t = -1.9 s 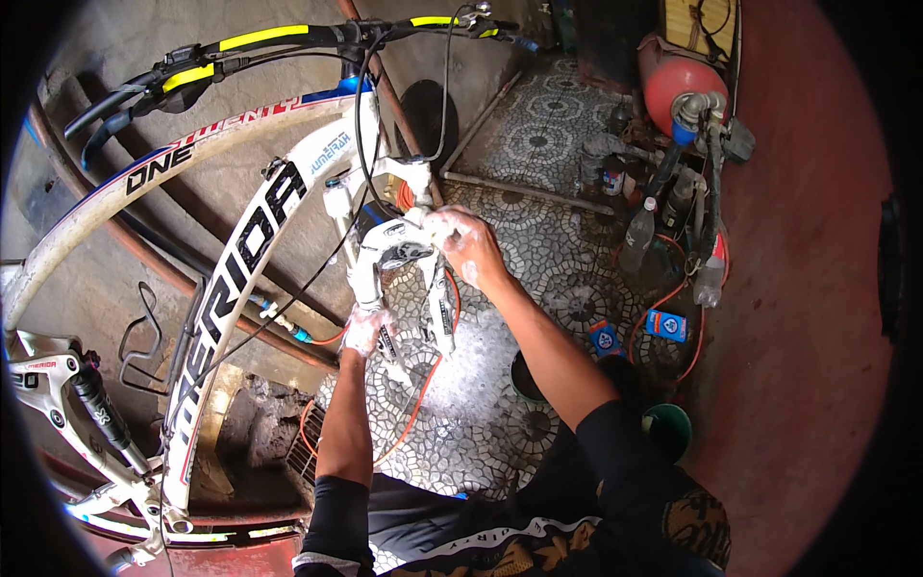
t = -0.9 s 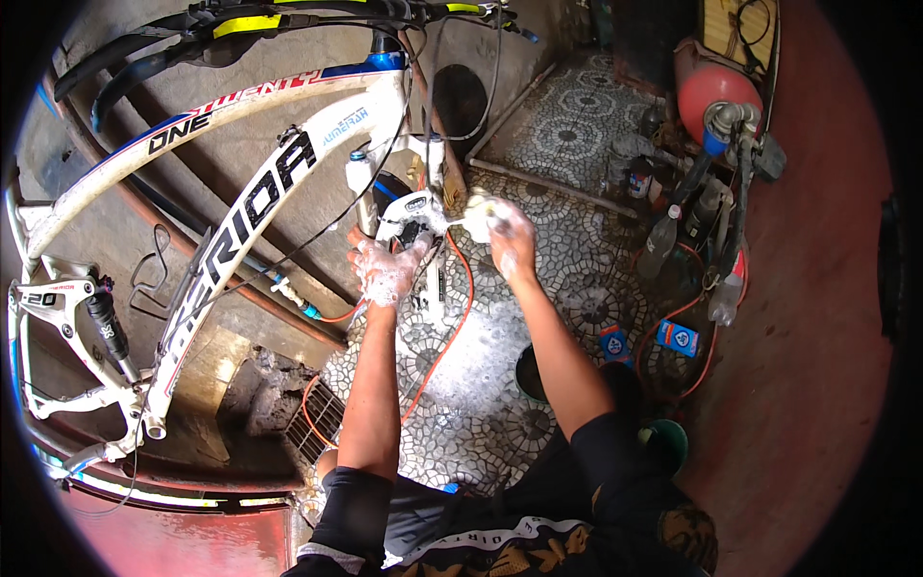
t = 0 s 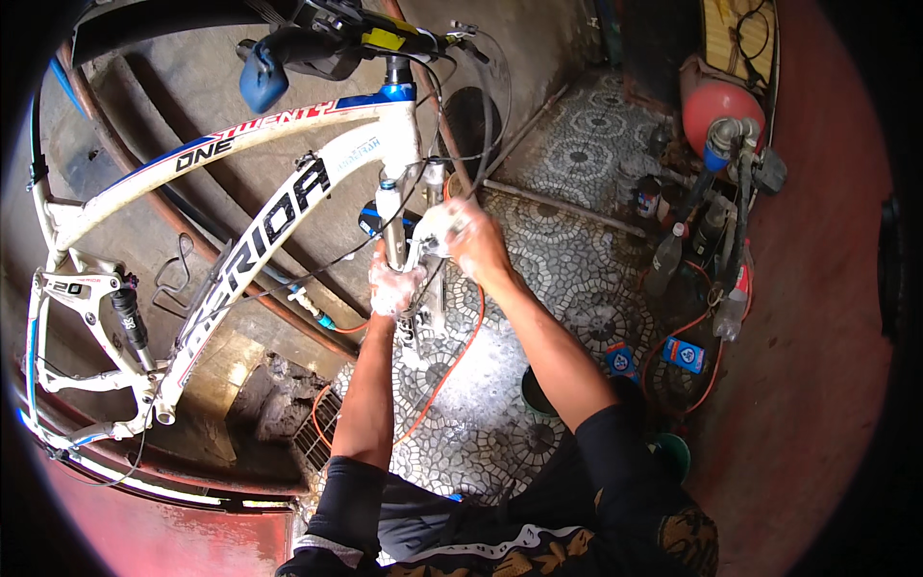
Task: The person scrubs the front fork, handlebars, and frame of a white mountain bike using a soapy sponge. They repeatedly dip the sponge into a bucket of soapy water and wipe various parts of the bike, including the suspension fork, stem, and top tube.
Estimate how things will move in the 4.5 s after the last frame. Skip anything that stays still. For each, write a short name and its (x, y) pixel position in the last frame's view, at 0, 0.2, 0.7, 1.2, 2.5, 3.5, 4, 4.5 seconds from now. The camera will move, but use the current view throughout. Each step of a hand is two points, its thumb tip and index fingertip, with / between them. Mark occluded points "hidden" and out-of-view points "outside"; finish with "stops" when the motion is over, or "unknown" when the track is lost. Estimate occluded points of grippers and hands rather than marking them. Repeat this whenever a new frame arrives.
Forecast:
yellow soapy sponge: (437, 222) (395, 197) (528, 209) (435, 178) (454, 131) (402, 142) (384, 114) (393, 162)
white Merida bike frame with fork and handlebars: (306, 185) (311, 178) (317, 181) (323, 186) (329, 188) (326, 196) stops
left hand: (421, 263)/(403, 241) (424, 260)/(411, 235) (422, 268)/(406, 242) (413, 276)/(407, 261) (411, 273)/(401, 256) (399, 275)/(396, 261) (397, 274)/(392, 267) (391, 274)/(391, 267)
right hand: (445, 226)/(442, 204) (406, 216)/(402, 194) (517, 204)/(525, 190) (460, 205)/(450, 177) (450, 143)/(458, 127) (383, 176)/(392, 149) (374, 168)/(387, 140) (397, 187)/(398, 170)

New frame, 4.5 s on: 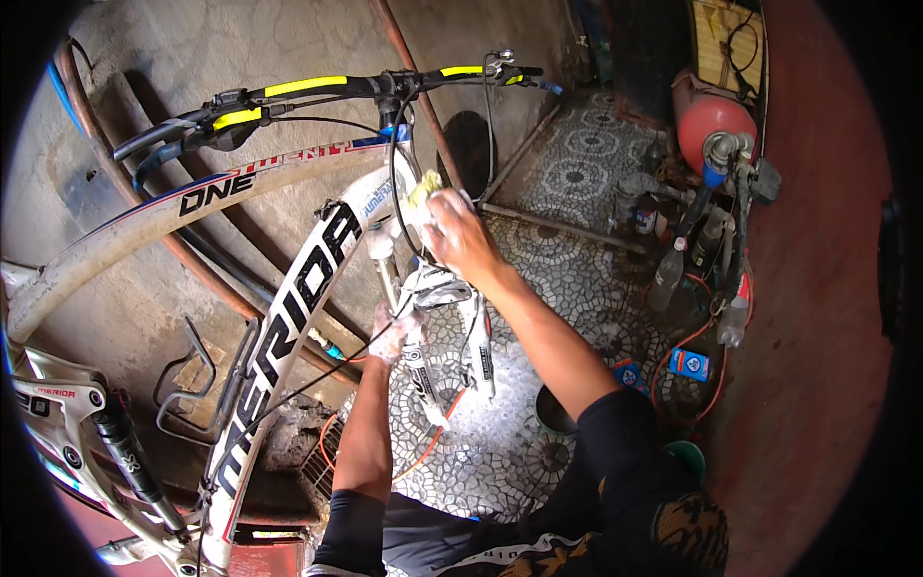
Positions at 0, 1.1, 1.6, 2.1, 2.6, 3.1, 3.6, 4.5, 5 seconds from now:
yellow soapy sponge: (424, 196) (472, 225) (487, 246) (504, 281) (506, 259) (502, 235) (495, 229) (492, 241) (496, 245)
left hand: (421, 318)/(416, 308) (431, 318)/(424, 307) (429, 321)/(425, 307) (431, 322)/(427, 308) (431, 324)/(424, 298) (436, 321)/(429, 309) (447, 328)/(438, 307) stops
right hand: (429, 226)/(431, 206) (482, 215)/(463, 216) (499, 246)/(494, 228) (504, 271)/(495, 267) (509, 254)/(491, 246) (517, 267)/(514, 245) (511, 250)/(526, 223) (493, 250)/(498, 240) (495, 249)/(490, 223)

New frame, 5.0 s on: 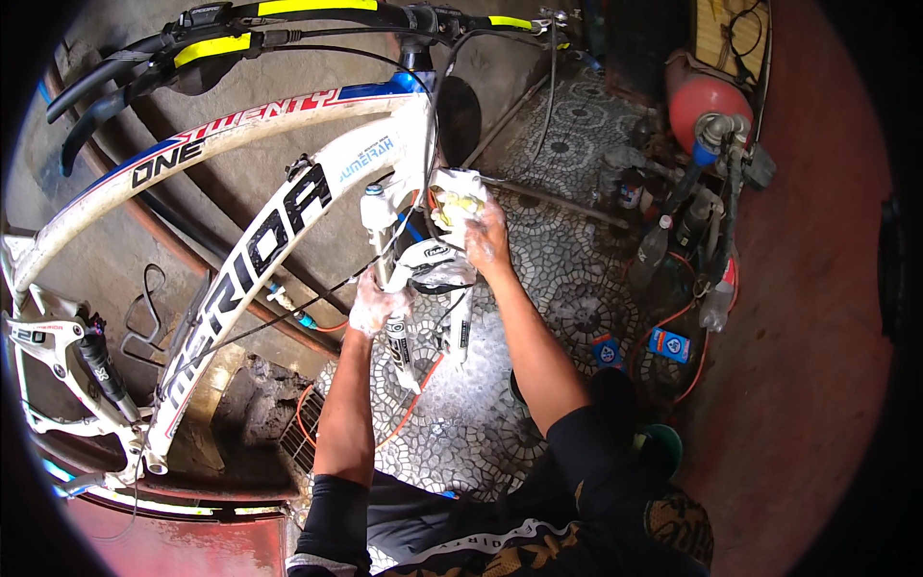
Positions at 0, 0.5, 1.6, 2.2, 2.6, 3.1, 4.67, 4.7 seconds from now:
yellow soapy sponge: (457, 206) (468, 222) (492, 218) (490, 265) (484, 274) (482, 275) (438, 277) (437, 281)
white Merida bike frame with fork and handlebars: (306, 196) (297, 194) (289, 194) (279, 197) (271, 201) (267, 195) (262, 183) (261, 183)
left hand: (408, 293)/(402, 275) (407, 294)/(401, 275) (407, 295)/(397, 271) (398, 297)/(397, 271) (395, 303)/(393, 265) (390, 297)/(388, 271) (352, 252)/(370, 243) (353, 250)/(368, 240)
right hand: (456, 211)/(453, 185) (480, 200)/(452, 193) (489, 246)/(475, 227) (502, 277)/(491, 249) (482, 292)/(476, 256) (476, 304)/(483, 269) (442, 299)/(451, 281) (431, 305)/(442, 285)

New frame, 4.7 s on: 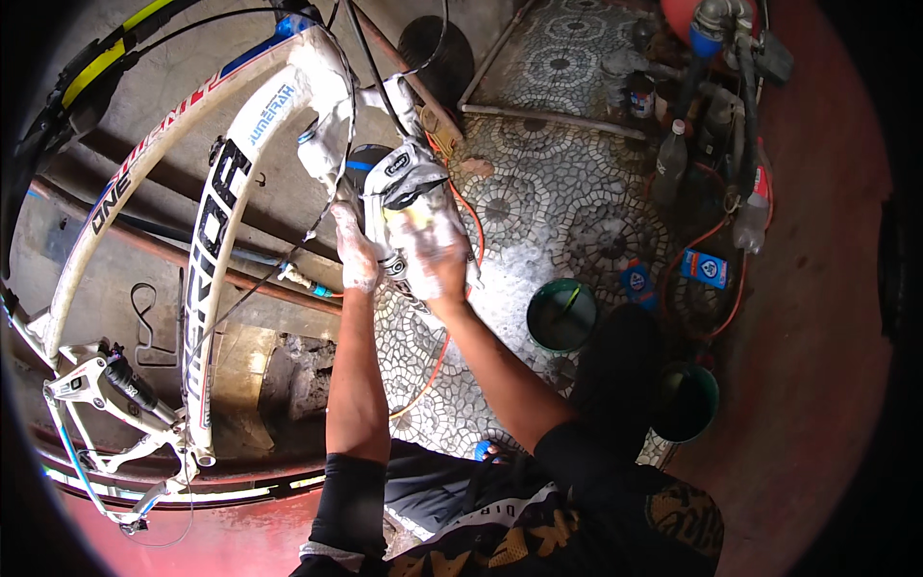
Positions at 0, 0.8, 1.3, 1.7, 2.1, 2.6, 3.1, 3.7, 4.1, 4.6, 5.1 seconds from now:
yellow soapy sponge: (412, 221) (402, 229) (429, 180) (421, 179) (417, 196) (442, 227) (408, 232) (395, 228) (404, 237) (429, 224) (436, 203)
white Merida bike frame with fork and handlebars: (231, 170) (245, 152) (258, 154) (260, 154) (262, 156) (245, 153) (235, 160) (229, 168) (220, 173) (222, 172) (219, 164)
left hand: (331, 207)/(352, 193) (353, 194)/(376, 185) (364, 203)/(385, 198) (372, 200)/(384, 196) (368, 201)/(376, 194) (358, 194)/(376, 187) (344, 200)/(371, 187) (336, 202)/(365, 188) (328, 206)/(358, 199) (401, 224)/(365, 224) (412, 224)/(401, 222)
right hand: (410, 247)/(420, 223) (420, 237)/(427, 207) (449, 213)/(446, 212) (451, 205)/(445, 205) (422, 235)/(426, 231) (455, 240)/(456, 217) (413, 248)/(408, 225) (385, 261)/(393, 223) (411, 266)/(410, 239) (426, 247)/(432, 212) (435, 220)/(426, 193)

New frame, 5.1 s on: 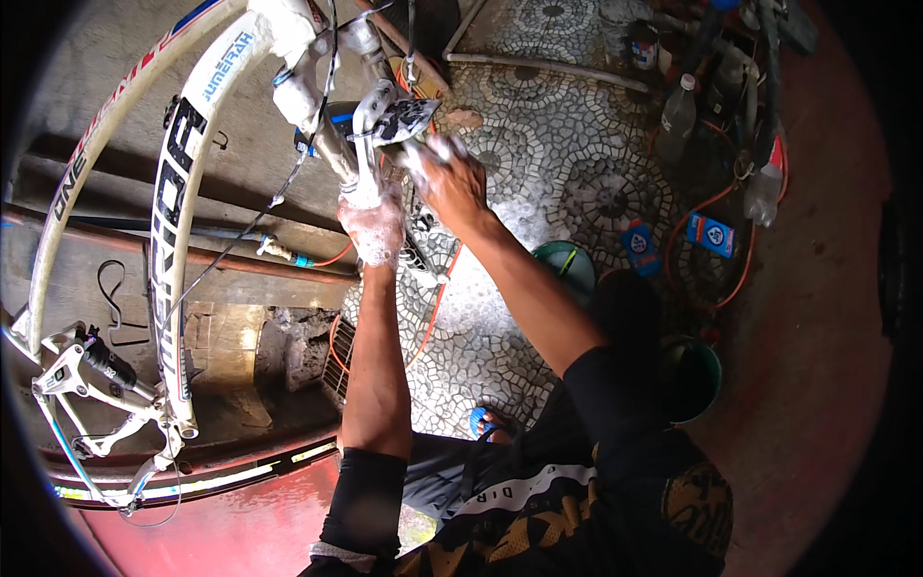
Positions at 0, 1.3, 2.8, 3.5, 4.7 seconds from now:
yellow soapy sponge: (418, 159) (417, 164) (383, 114) (394, 89) (412, 31)
white Merida bike frame with fork and handlebars: (185, 133) (183, 161) (235, 148) (254, 143) (289, 121)
left hand: (391, 182)/(380, 180) (354, 211)/(348, 200) (389, 209)/(390, 199) (391, 202)/(395, 197) (397, 196)/(399, 184)
right hand: (418, 177)/(407, 148) (401, 155)/(397, 151) (394, 158)/(380, 129) (417, 126)/(421, 92) (420, 23)/(415, 11)

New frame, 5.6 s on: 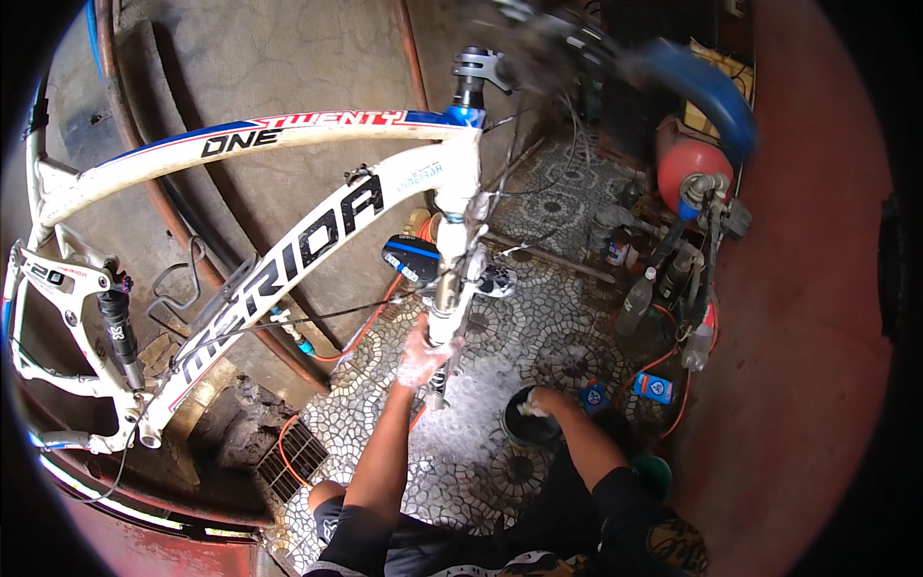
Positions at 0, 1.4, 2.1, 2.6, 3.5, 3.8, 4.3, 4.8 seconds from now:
yellow soapy sponge: (531, 405) (539, 316) (472, 94) (441, 67) (458, 102) (463, 113) (504, 193) (538, 270)
white Merida bike frame with fork and handlebars: (358, 203) (344, 186) (345, 193) (350, 201) (347, 226) (327, 227) (314, 210) (315, 212)
left hand: (460, 340)/(444, 328) (374, 198)/(335, 166) (373, 204)/(338, 179) (376, 210)/(345, 184) (370, 206)/(355, 187) (366, 206)/(340, 181) (337, 215)/(309, 184) (342, 220)/(310, 196)
right hand: (527, 410)/(536, 410) (533, 319)/(527, 305) (472, 105)/(469, 88) (462, 83)/(440, 69) (424, 75)/(426, 73) (459, 110)/(452, 99) (531, 417)/(536, 417) (543, 284)/(541, 277)

